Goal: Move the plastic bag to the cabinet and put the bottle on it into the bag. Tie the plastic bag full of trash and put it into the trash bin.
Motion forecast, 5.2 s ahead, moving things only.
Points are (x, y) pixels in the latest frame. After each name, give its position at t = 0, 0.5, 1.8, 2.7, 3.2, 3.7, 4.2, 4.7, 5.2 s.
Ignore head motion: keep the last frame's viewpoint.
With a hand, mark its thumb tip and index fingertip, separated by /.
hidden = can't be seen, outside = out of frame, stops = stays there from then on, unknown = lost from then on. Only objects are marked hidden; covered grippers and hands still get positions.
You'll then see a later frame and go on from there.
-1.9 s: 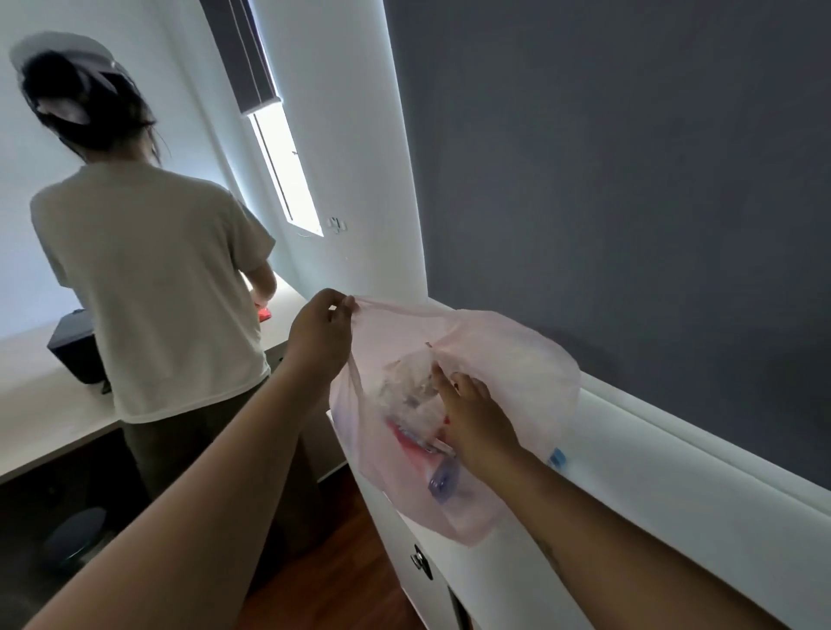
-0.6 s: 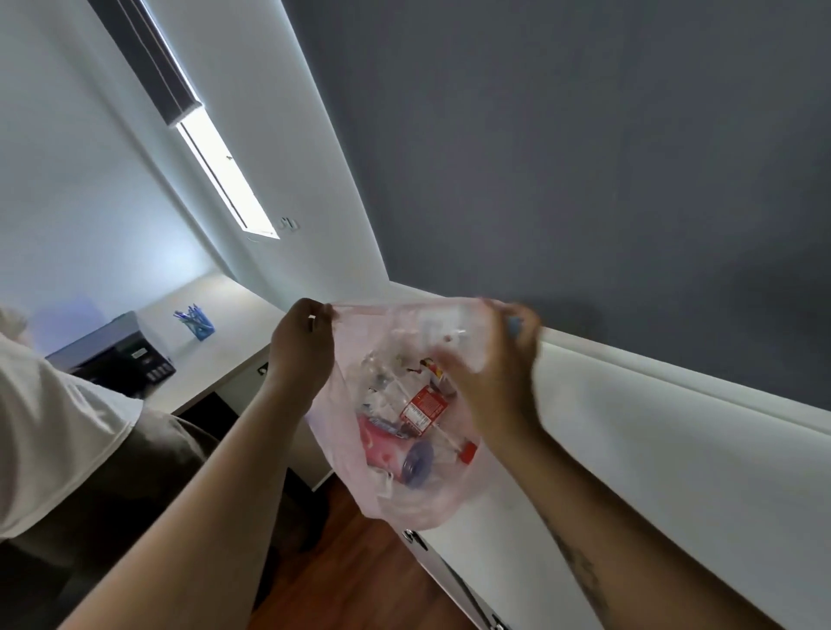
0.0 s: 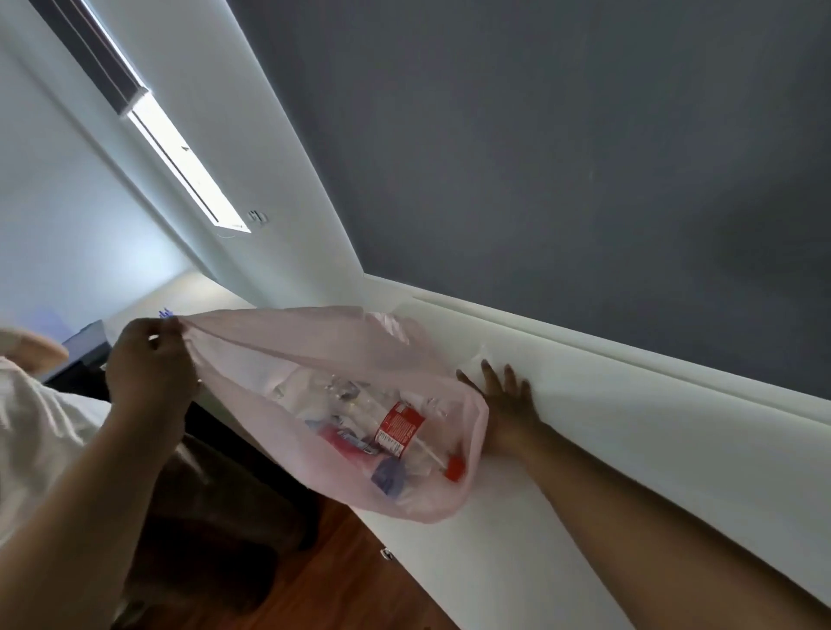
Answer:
pink plastic bag: (357, 409) (375, 413) (427, 256) (496, 383) (487, 442) (485, 410) (487, 402) (503, 407) (512, 410)
crumpled white tissue: (478, 369) (506, 375) hidden hidden hidden hidden hidden hidden hidden
left hand: (174, 315)/(186, 322) (224, 300)/(237, 311) (211, 182)/(232, 169) (349, 215)/(380, 223) (334, 303)/(349, 304) (324, 217)/(339, 217) (389, 226)/(413, 233) (418, 245)/(445, 240) (419, 257)/(414, 270)
right hand: (454, 436)/(460, 371) (508, 386)/(508, 372) (556, 43)/(570, 83) outside/(796, 293) (816, 513)/outside outside outside/(830, 223) (766, 255)/(772, 256) (819, 254)/(771, 270)

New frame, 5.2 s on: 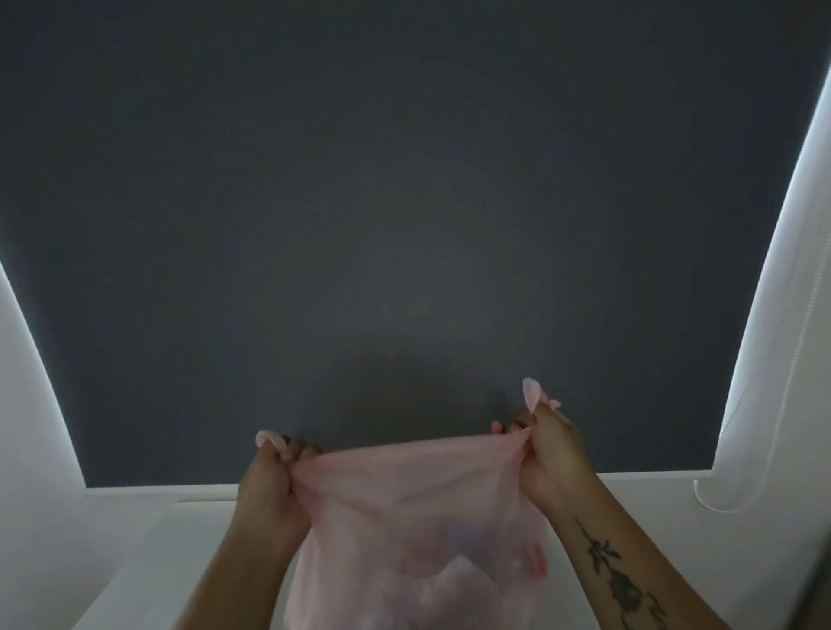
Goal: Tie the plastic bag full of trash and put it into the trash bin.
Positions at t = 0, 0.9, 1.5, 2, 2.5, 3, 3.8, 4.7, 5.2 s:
pink plastic bag: (415, 539) (418, 555) (431, 558) (422, 573) (418, 588) (407, 591) (392, 602) (422, 587) (395, 585)
left hand: (282, 428)/(293, 438) (345, 458)/(356, 441) (334, 448)/(360, 455) (383, 504)/(392, 465) (370, 484)/(356, 461) (380, 497)/(394, 487) (378, 507)/(398, 522) (372, 479)/(418, 494) (427, 532)/(422, 519)
right hand: (528, 386)/(516, 396) (491, 422)/(476, 417) (522, 423)/(509, 431) (484, 437)/(464, 442) (506, 448)/(488, 463) (474, 486)/(450, 488) (461, 509)/(444, 516) (479, 482)/(475, 489) (452, 481)/(439, 508)

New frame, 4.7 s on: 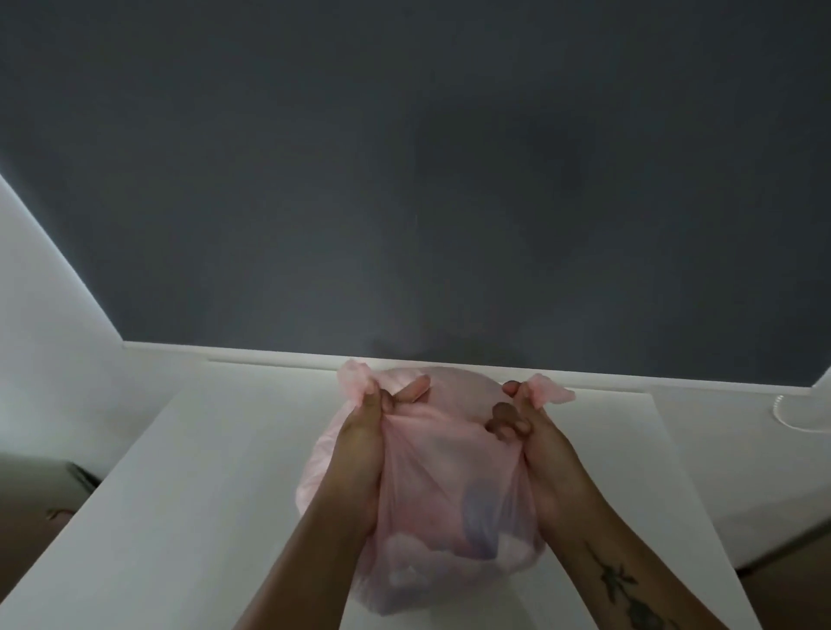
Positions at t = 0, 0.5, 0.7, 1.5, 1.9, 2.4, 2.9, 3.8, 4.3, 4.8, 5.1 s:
pink plastic bag: (428, 487) (400, 478) (399, 470) (404, 476) (402, 477) (399, 476) (399, 477) (401, 480) (405, 480) (400, 475) (399, 471)
left hand: (378, 371)/(434, 390) (440, 431)/(436, 418) (387, 370)/(408, 402) (395, 391)/(420, 405) (416, 388)/(431, 376) (407, 379)/(416, 400) (374, 375)/(385, 396) (391, 377)/(402, 400) (390, 393)/(411, 405) (375, 382)/(389, 388) (371, 374)/(388, 388)
right hand: (511, 383)/(505, 392) (478, 378)/(459, 405) (478, 373)/(461, 393) (460, 384)/(457, 386) (428, 392)/(424, 390) (433, 385)/(425, 385) (431, 406)/(415, 408) (397, 447)/(385, 413) (415, 402)/(401, 408) (451, 380)/(437, 373) (460, 376)/(441, 370)

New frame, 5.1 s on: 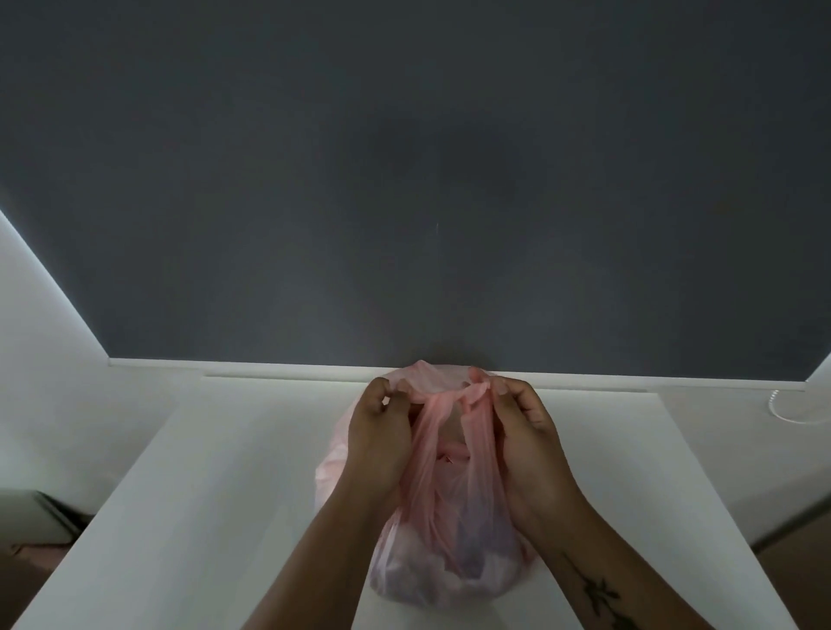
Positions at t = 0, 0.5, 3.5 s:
pink plastic bag: (439, 487) (447, 458) outside
left hand: (400, 386)/(419, 401) (336, 402)/(343, 404) outside
right hand: (496, 385)/(475, 380) (550, 395)/(560, 397) outside

